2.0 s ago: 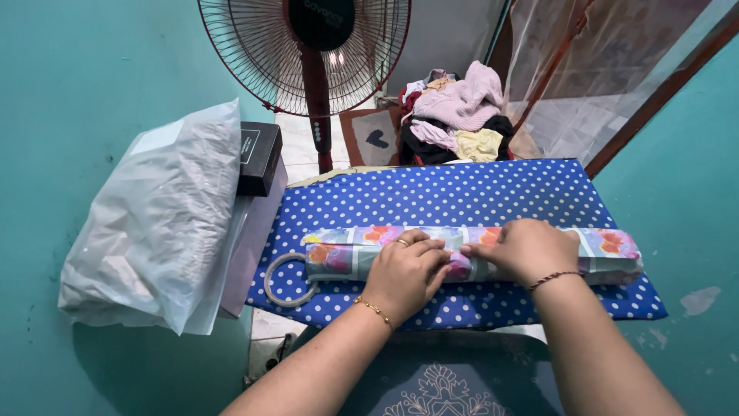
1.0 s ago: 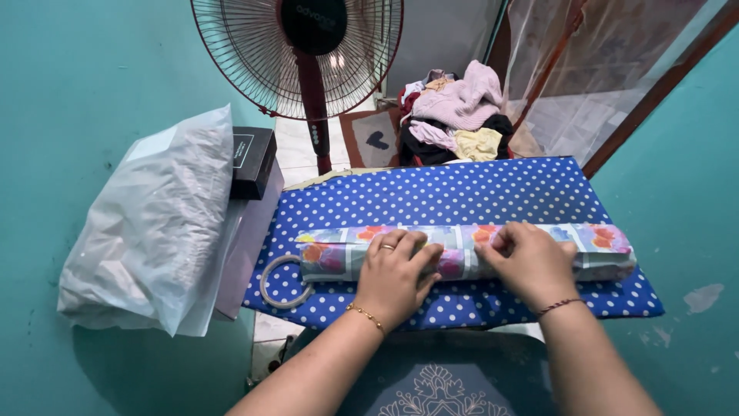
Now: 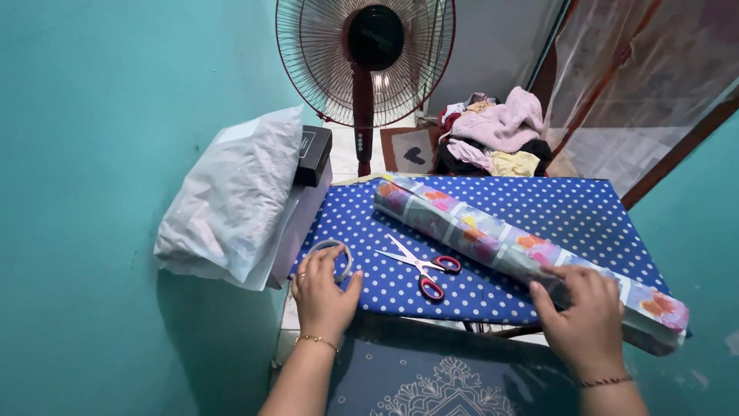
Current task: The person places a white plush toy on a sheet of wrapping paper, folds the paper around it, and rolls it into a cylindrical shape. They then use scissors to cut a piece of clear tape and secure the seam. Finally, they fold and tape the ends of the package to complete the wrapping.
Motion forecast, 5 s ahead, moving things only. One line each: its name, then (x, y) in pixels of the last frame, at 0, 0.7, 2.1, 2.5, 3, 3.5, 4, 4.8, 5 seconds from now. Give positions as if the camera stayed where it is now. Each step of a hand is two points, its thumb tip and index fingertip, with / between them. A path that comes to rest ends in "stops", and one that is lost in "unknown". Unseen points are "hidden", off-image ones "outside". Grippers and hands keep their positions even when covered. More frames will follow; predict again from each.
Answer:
floral paper-wrapped cylindrical package: (514, 252) (492, 253) (487, 251) (488, 262) (489, 264) stops
left hand: (358, 275)/(341, 249) (514, 304)/(500, 300) (497, 300)/(535, 241) (495, 313)/(476, 308) (486, 316)/(484, 318) (480, 328)/(469, 319) (476, 319)/(471, 322) (473, 317)/(470, 324) (477, 326)/(468, 323)
right hand: (530, 288)/(543, 270) (636, 335)/(676, 313) (514, 307)/(547, 276) (528, 302)/(534, 317) (517, 320)/(529, 320) (532, 317)/(530, 321) (521, 319)/(522, 326) (529, 313)/(523, 325) (526, 318)/(525, 332)

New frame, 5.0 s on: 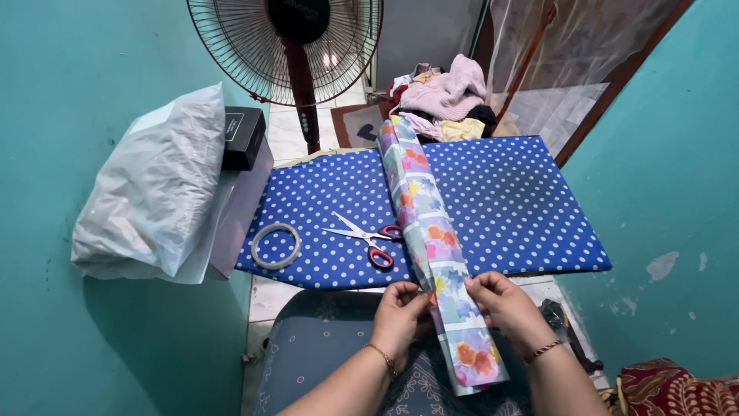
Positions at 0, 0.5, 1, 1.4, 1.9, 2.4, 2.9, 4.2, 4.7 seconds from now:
floral paper-wrapped cylindrical package: (433, 236) (433, 235) (429, 233) (428, 233) (435, 232) (439, 231) (438, 234) (433, 220) (427, 230)
left hand: (425, 292)/(418, 290) (434, 287)/(426, 291) (442, 293)/(426, 287) (440, 286)/(426, 285) (434, 277)/(423, 285) (471, 349)/(471, 325) (436, 308)/(438, 288) (469, 357)/(413, 287) (431, 289)/(419, 285)
right hand: (470, 279)/(471, 292) (452, 290)/(463, 291) (452, 292)/(465, 287) (452, 286)/(463, 286) (525, 339)/(513, 332) (507, 354)/(511, 320) (493, 349)/(482, 320) (445, 320)/(466, 282) (447, 288)/(455, 287)

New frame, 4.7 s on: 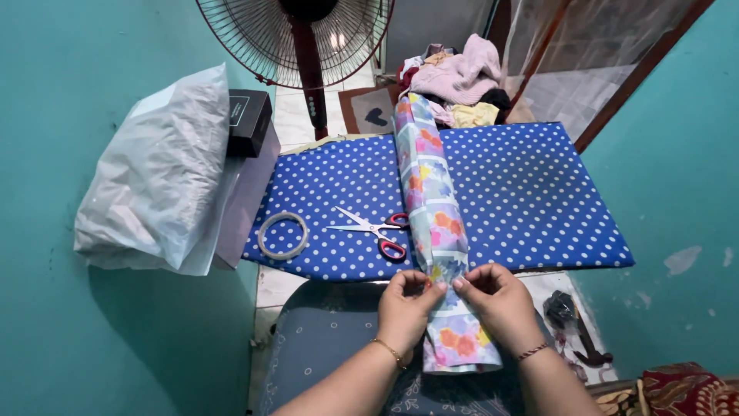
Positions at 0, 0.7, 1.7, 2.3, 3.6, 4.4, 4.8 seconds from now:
floral paper-wrapped cylindrical package: (439, 221) (441, 223) (437, 206) (430, 203) (434, 203) (438, 203) (444, 212)
left hand: (443, 282)/(429, 278) (439, 291)/(427, 279) (456, 274)/(447, 265) (480, 277)/(502, 232) (466, 263)/(485, 252) (475, 252)/(486, 247) (476, 278)/(488, 273)
right hand: (459, 281)/(467, 280) (465, 284)/(474, 281) (463, 273)/(468, 261) (498, 271)/(501, 268) (539, 310)/(535, 287) (485, 287)/(512, 277) (498, 287)/(505, 283)

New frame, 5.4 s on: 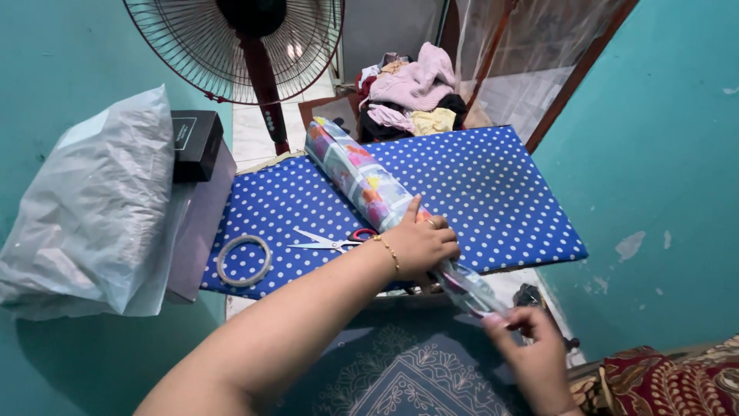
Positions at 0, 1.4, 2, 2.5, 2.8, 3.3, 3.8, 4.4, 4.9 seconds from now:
left hand: (423, 287)/(453, 256) (438, 222)/(430, 217) (440, 220)/(431, 216) (438, 221)/(431, 216) (438, 223)/(431, 217) (436, 232)/(431, 223) (441, 260)/(432, 224) (426, 281)/(445, 262) (441, 269)/(449, 247)
right hand: (498, 317)/(514, 318) (524, 305)/(510, 307) (510, 307)/(498, 285) (507, 291)/(489, 278) (481, 271)/(457, 270) (455, 257)/(441, 252) (488, 312)/(482, 297) (443, 309)/(466, 282) (467, 287)/(482, 268)

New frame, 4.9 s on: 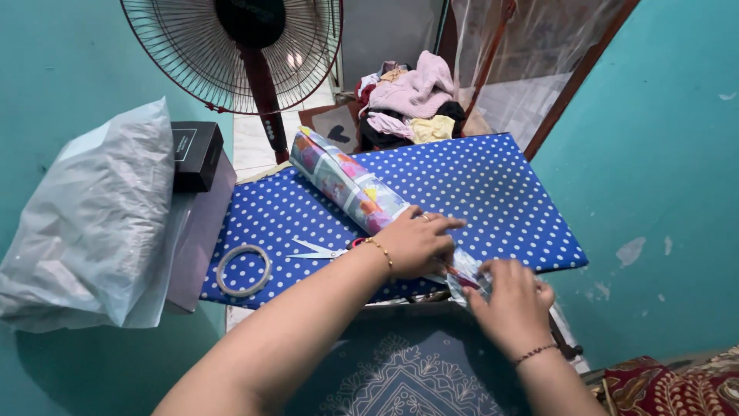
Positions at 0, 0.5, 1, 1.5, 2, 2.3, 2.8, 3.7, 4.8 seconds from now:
floral paper-wrapped cylindrical package: (395, 220) (398, 220) (400, 227) (406, 229) (406, 227) (400, 235) (411, 236) (416, 236) (425, 242)
left hand: (441, 275)/(449, 253) (442, 285)/(454, 255) (447, 295)/(452, 281) (448, 300)/(450, 294) (457, 272)/(443, 243) (452, 292)/(454, 319) (443, 297)/(445, 315) (456, 291)/(457, 297) (446, 309)/(456, 322)
right hand: (468, 293)/(484, 274) (462, 290)/(471, 277) (457, 297)/(453, 308) (462, 300)/(457, 297) (461, 296)/(467, 298) (452, 316)/(462, 314) (451, 309)/(441, 317) (458, 307)/(461, 320) (423, 276)/(455, 235)

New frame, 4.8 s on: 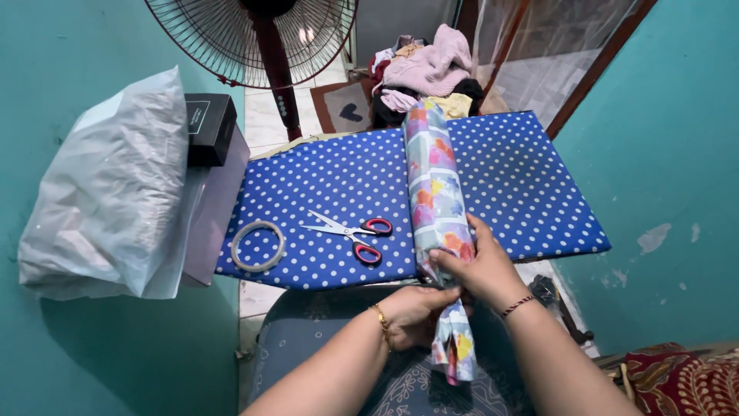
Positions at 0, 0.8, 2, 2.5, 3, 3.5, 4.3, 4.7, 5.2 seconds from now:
floral paper-wrapped cylindrical package: (440, 223) (436, 225) (426, 217) (412, 219) stops
roll of clear tape: (257, 246) (257, 246) (257, 246) (248, 249) (301, 235) (357, 257) (347, 326) (332, 329) (284, 307)
left hand: (456, 291)/(466, 305) (454, 299)/(457, 314) (442, 267)/(453, 295) (276, 260)/(253, 238) (300, 270)/(304, 264) (348, 298)/(360, 292) (370, 329)/(356, 263) (345, 314)/(335, 254) (270, 277)/(264, 228)
right hand: (435, 258)/(469, 218) (401, 191)/(414, 163) (466, 235)/(473, 207) (437, 242)/(445, 209) (398, 271)/(391, 239) (406, 264)/(393, 242) (376, 270)/(378, 265) (345, 240)/(345, 201) (351, 247)/(369, 223)

